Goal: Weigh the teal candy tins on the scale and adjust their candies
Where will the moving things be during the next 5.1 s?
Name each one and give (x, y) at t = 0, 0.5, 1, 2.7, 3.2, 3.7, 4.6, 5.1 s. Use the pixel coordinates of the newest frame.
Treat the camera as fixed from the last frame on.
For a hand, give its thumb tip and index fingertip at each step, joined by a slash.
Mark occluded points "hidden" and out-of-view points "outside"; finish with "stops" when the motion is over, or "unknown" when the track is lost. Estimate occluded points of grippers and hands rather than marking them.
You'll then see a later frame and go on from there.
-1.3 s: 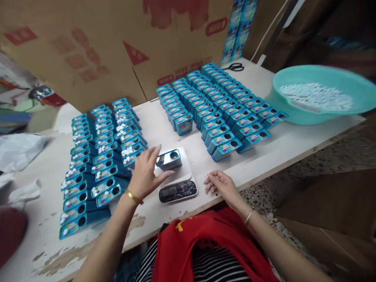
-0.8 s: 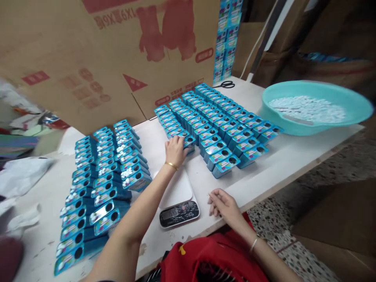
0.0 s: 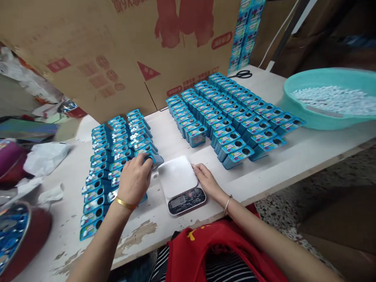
teal candy tin: (153, 159) (175, 169) stops
left hand: (152, 166)/(152, 167) (179, 173)/(176, 165) (155, 200)/(154, 193) unknown
right hand: (195, 167)/(195, 174) (208, 170)/(207, 177) (209, 174)/(210, 182) (313, 89)/(319, 92) (316, 81)/(315, 85) unknown

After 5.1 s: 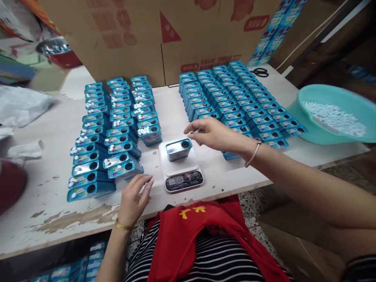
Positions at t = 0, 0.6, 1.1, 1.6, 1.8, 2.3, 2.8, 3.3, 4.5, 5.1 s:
teal candy tin: (179, 149) (179, 149) (179, 149) (179, 149) (179, 149) (179, 149) (179, 149) (179, 149) (179, 146) (190, 154)
handful of white candies: hidden hidden hidden hidden (204, 135) hidden hidden hidden (223, 178) (209, 161)
left hand: (151, 184)/(154, 180) (152, 183)/(154, 179) (153, 183)/(155, 179) (153, 183)/(156, 180) (153, 183)/(156, 179) (157, 181)/(159, 178) (156, 181)/(158, 178) (157, 181)/(159, 178) (185, 156)/(181, 135) (189, 158)/(195, 147)
right hand: (190, 137)/(184, 137) (186, 144)/(180, 145) (183, 142)/(176, 140) (182, 138)/(175, 138) (193, 130)/(192, 132) (193, 138)/(189, 137) (184, 141)/(178, 142) (181, 145)/(173, 140) (223, 168)/(222, 171) (215, 147)/(203, 151)

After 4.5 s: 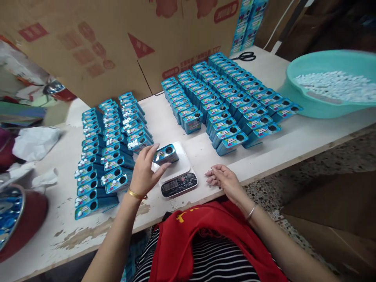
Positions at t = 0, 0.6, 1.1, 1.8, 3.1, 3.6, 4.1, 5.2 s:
teal candy tin: (166, 154) (176, 159) (178, 160) (178, 160) hidden hidden (192, 129) (192, 129)
teal candy tin: (139, 144) (139, 144) (139, 144) (139, 144) hidden hidden (156, 155) (168, 155)
handful of white candies: (214, 178) (192, 165) (193, 165) (199, 163) hidden hidden hidden hidden
left hand: (169, 164)/(161, 145) (172, 165)/(175, 155) (173, 168)/(176, 159) (175, 166)/(176, 155) unknown
right hand: (212, 168)/(214, 170) (195, 151)/(186, 156) (193, 153)/(186, 157) (197, 155)/(192, 153) unknown

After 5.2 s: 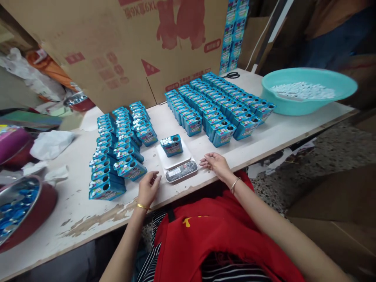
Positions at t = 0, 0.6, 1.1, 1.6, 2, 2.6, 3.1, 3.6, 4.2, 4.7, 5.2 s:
handful of white candies: hidden hidden (178, 153) (181, 149) (166, 157) (172, 154) (207, 158) (191, 160) (174, 153) (178, 155) (185, 153)
left hand: (160, 176)/(160, 174) (160, 172)/(158, 168) (172, 148)/(165, 137) (162, 145)/(163, 135) (164, 145)/(165, 142) (167, 148)/(171, 145) (153, 139)/(155, 137) (167, 143)/(171, 133) (168, 142)/(168, 142) (175, 151)/(176, 151) (180, 148)/(183, 148)
right hand: (203, 155)/(206, 157) (203, 155)/(204, 158) (182, 143)/(176, 147) (180, 140)/(181, 145) (168, 152)/(162, 152) (169, 148)/(166, 147) (205, 155)/(202, 151) (187, 155)/(183, 153) (172, 148)/(168, 147) (174, 148)/(174, 147) (180, 146)/(179, 144)

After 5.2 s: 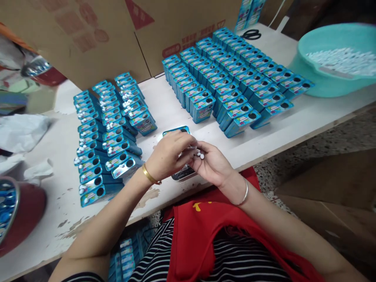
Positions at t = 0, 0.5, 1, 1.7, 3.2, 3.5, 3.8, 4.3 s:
handful of white candies: (199, 154) (222, 164) (221, 163) (219, 186) (217, 177) (217, 178) (221, 183) (217, 182)
left hand: (195, 150)/(199, 149) (166, 129)/(164, 127) (169, 141)/(170, 133) (216, 185)/(216, 184) (188, 156)/(181, 142) (212, 182)/(213, 171) (218, 186)/(219, 186) (213, 182)/(215, 179)
right hand: (191, 142)/(192, 142) (217, 153)/(214, 153) (217, 157)/(212, 152) (211, 167)/(207, 170) (216, 167)/(208, 165) (215, 168)/(207, 164) (215, 172)/(207, 167) (212, 172)/(208, 168)

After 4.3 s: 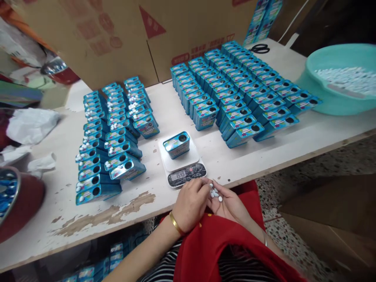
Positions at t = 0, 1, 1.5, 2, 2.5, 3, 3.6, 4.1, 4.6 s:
teal candy tin: (146, 125) (139, 110) (171, 133) (176, 142) (176, 142) (176, 142) (192, 136) (208, 132) (208, 132)
handful of white candies: (215, 193) (226, 180) (227, 181) (224, 188) (222, 197) (212, 186) (209, 175) (217, 178) (221, 179)
left hand: (210, 194)/(213, 190) (161, 120)/(157, 113) (171, 134)/(167, 135) (218, 188)/(217, 182) (214, 194)/(216, 191) (202, 178)/(206, 170) (192, 144)/(189, 133) (183, 120)/(175, 108) (145, 117)/(146, 114)
right hand: (210, 182)/(206, 178) (222, 171)/(218, 168) (224, 171)/(221, 169) (222, 175)/(215, 172) (215, 181)/(206, 174) (208, 174)/(205, 170) (207, 163)/(201, 162) (213, 168)/(209, 165) (217, 169)/(213, 166)

